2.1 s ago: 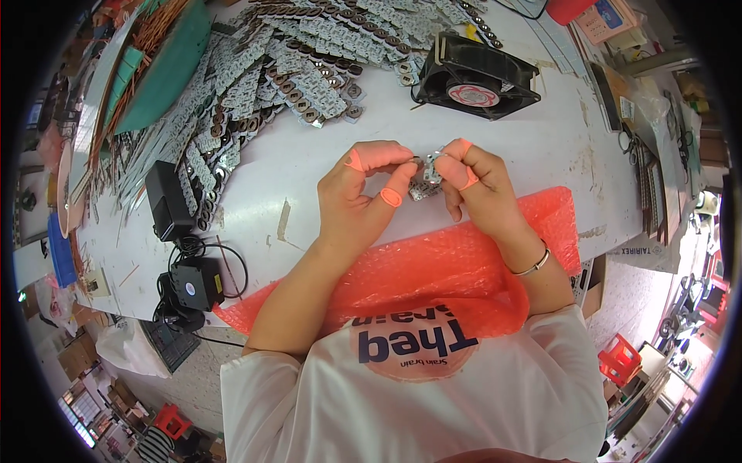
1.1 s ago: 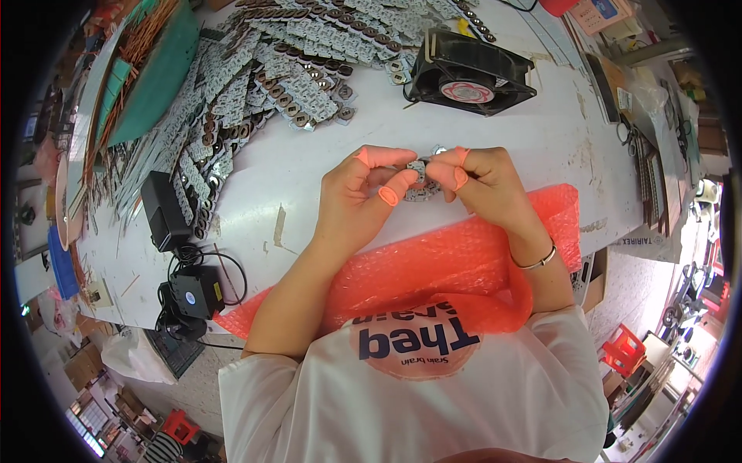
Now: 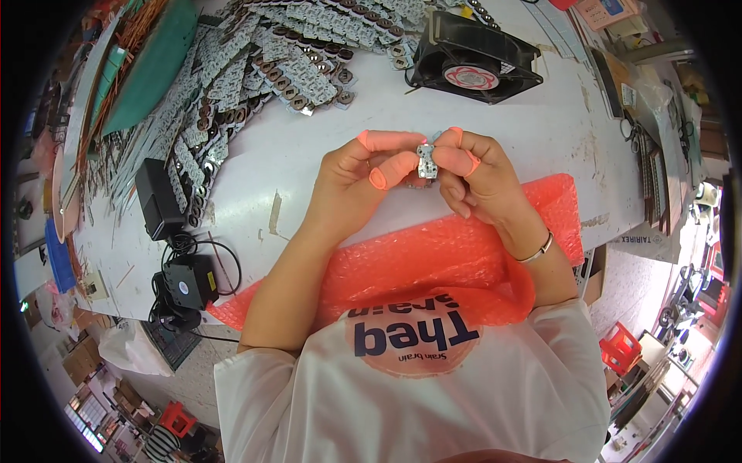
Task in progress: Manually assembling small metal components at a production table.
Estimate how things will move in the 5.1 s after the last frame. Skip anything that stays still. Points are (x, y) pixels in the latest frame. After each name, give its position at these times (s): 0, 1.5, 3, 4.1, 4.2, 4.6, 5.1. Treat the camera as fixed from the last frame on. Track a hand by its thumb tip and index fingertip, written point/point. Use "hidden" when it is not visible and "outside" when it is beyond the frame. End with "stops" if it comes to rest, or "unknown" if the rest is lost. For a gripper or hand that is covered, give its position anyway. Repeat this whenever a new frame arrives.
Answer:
white circuit board strip: hidden hidden (401, 173) (397, 160) (395, 155) (405, 145) (413, 149)
small white circuit board: hidden hidden hidden (424, 158) (423, 157) (437, 142) (443, 143)
left hand: (417, 167)/(421, 147) (387, 169)/(396, 136) (403, 185)/(402, 177) (406, 172)/(405, 155) (406, 163)/(401, 146) (415, 153)/(407, 136) (415, 156)/(416, 137)
right hand: (436, 149)/(439, 168) (441, 152)/(440, 157) (433, 182)/(431, 175) (428, 159)/(437, 169) (429, 154)/(437, 165) (446, 135)/(444, 151) (450, 140)/(452, 154)

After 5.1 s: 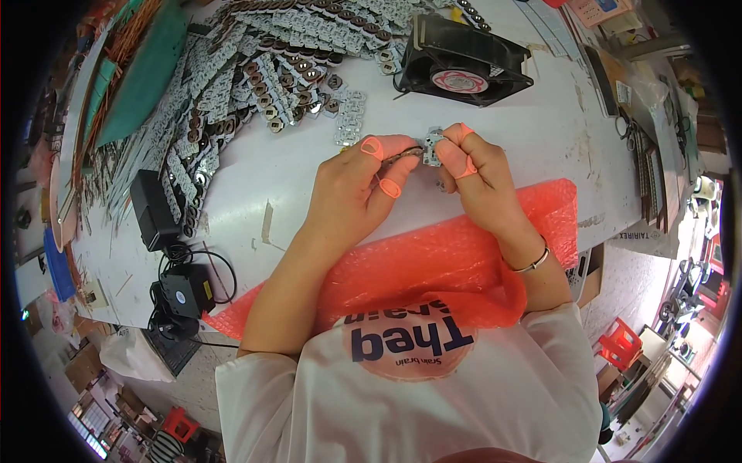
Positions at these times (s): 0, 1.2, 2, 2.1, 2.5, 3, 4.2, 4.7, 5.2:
silver coin battery: hidden hidden (432, 152) (433, 149) (443, 156) (435, 169) hidden hidden (435, 150)
white circuit board strip: (401, 155) (400, 148) (409, 146) (415, 150) (401, 164) (398, 178) (395, 164) (403, 154) (413, 157)
small white circuit board: (432, 148) (441, 132) hidden hidden hidden hidden hidden hidden hidden
left hand: (404, 163)/(404, 143) (408, 153)/(402, 133) (401, 155)/(402, 133) (408, 159)/(411, 137) (412, 170)/(414, 151) (413, 189)/(407, 172) (413, 172)/(414, 154) (416, 158)/(418, 142) (412, 159)/(418, 143)
right hand: (439, 145)/(442, 159) (451, 126)/(447, 143) (444, 153)/(447, 160) (448, 154)/(449, 160) (458, 163)/(454, 158) (439, 183)/(439, 185) (443, 151)/(444, 162) (448, 144)/(444, 160) (447, 153)/(441, 159)

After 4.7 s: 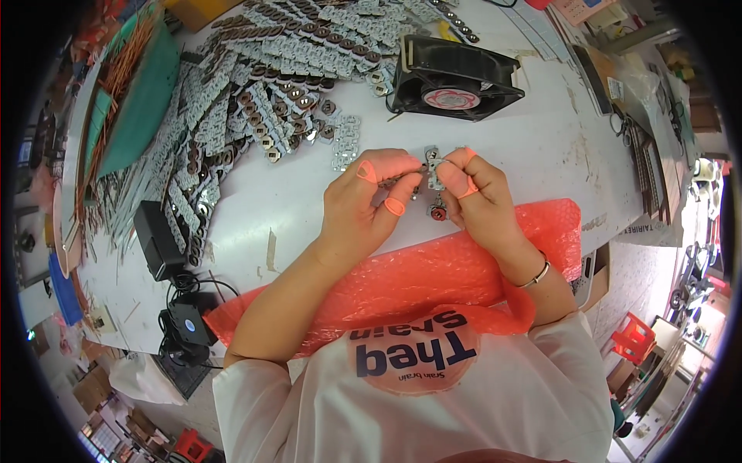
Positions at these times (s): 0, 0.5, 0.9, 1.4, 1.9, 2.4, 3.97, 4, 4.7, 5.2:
silver coin battery: hidden (432, 169) (440, 172) (438, 169) (435, 172) (449, 182) hidden hidden hidden hidden
white circuit board strip: (400, 177) (410, 179) (404, 182) (397, 176) (395, 176) (392, 179) (420, 181) (421, 181) (423, 183) (415, 194)
left hand: (413, 181)/(414, 165) (409, 182)/(414, 165) (413, 189)/(413, 171) (408, 182)/(405, 164) (407, 182)/(402, 163) (410, 188)/(408, 168) (414, 188)/(419, 170) (415, 187)/(420, 169) (421, 197)/(420, 172) (427, 215)/(421, 180)
right hand: (444, 163)/(441, 179) (444, 173)/(439, 178) (449, 178)/(440, 180) (446, 175)/(439, 176) (442, 178)/(436, 183) (455, 164)/(446, 189) (443, 176)/(455, 193) (442, 175)/(455, 192) (446, 174)/(453, 191) (451, 180)/(449, 197)

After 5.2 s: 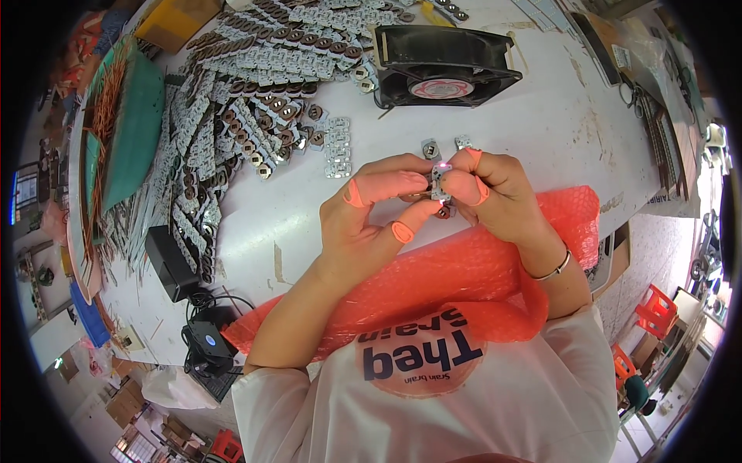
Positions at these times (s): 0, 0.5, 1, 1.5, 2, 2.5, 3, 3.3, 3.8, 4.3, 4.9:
silver coin battery: hidden hidden hidden hidden (469, 153) (437, 185) (440, 171) (428, 173) hidden hidden hidden
white circuit board strip: (413, 197) (390, 190) (391, 189) (381, 193) (394, 199) (400, 192) (402, 181) (401, 176) (396, 182) (397, 175) (401, 176)
small white circuit board: (441, 183) (429, 176) (429, 171) (423, 184) (432, 192) hidden hidden hidden hidden hidden hidden
left hand: (429, 215)/(416, 182) (422, 210)/(404, 176) (418, 204)/(397, 173) (421, 215)/(393, 165) (425, 220)/(411, 172) (422, 202)/(417, 174) (411, 187)/(406, 161) (409, 183)/(402, 164) (411, 194)/(403, 169) (408, 188)/(398, 164) (405, 187)/(403, 165)
right hand: (448, 179)/(450, 195) (443, 167)/(447, 191) (442, 167)/(446, 187) (442, 173)/(443, 196) (478, 149)/(484, 169) (444, 192)/(457, 198) (447, 178)/(446, 181) (434, 187)/(433, 178) (447, 169)/(446, 180) (440, 171)/(444, 183) (449, 161)/(453, 174)

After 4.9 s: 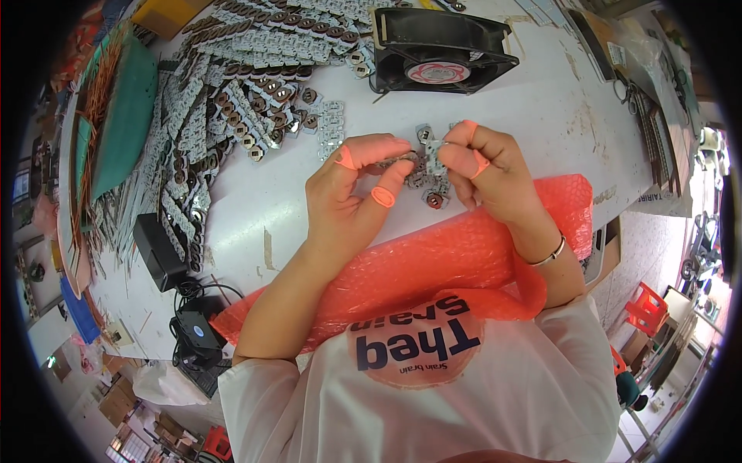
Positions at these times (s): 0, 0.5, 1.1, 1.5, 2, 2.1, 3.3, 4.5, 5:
small white circuit board: hidden hidden hidden (431, 156) (431, 158) (430, 160) (433, 175) hidden hidden
left hand: (400, 171)/(399, 148) (397, 163)/(395, 140) (405, 174)/(399, 154) (406, 174)/(401, 151) (401, 169)/(400, 150) (403, 171)/(403, 153) (417, 175)/(421, 153) (351, 135)/(335, 109) (346, 134)/(336, 100)
right hand: (445, 145)/(449, 159) (436, 156)/(442, 164) (436, 164)/(435, 171) (441, 150)/(441, 164) (441, 152)/(442, 169) (440, 152)/(440, 167) (438, 155)/(440, 173) (390, 191)/(396, 181) (406, 159)/(417, 152)

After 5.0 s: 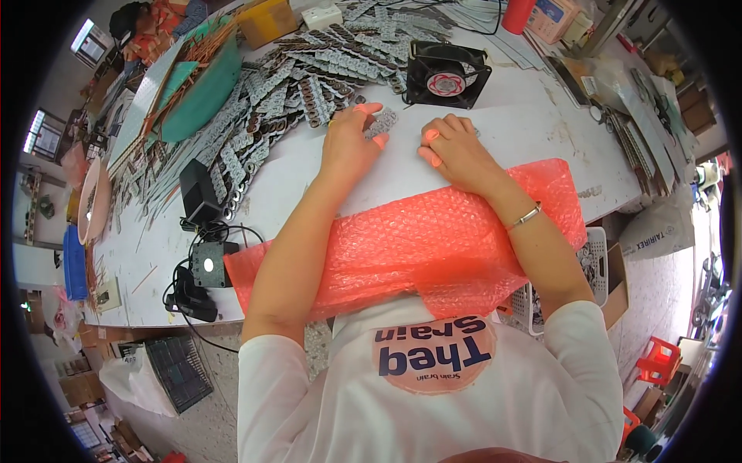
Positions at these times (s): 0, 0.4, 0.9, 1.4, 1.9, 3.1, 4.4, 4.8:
silver coin battery: hidden hidden hidden (443, 119) (425, 123) hidden hidden (433, 145)
white circuit board strip: (380, 123) (395, 130) (429, 139) (420, 133) (408, 127) (396, 134) hidden (408, 123)
left hand: (380, 136)/(377, 110) (395, 135)/(402, 117) (422, 143)/(431, 133) (420, 134)/(421, 121) (405, 133)/(405, 123) (409, 149)/(409, 136) (416, 143)/(419, 129) (412, 143)/(414, 129)
right hand: (424, 153)/(432, 149) (430, 128)/(435, 122) (448, 126)/(448, 122) (452, 122)/(449, 121) (433, 123)/(427, 124) (429, 124)/(432, 139) (438, 124)/(438, 140) (440, 144)/(440, 151)

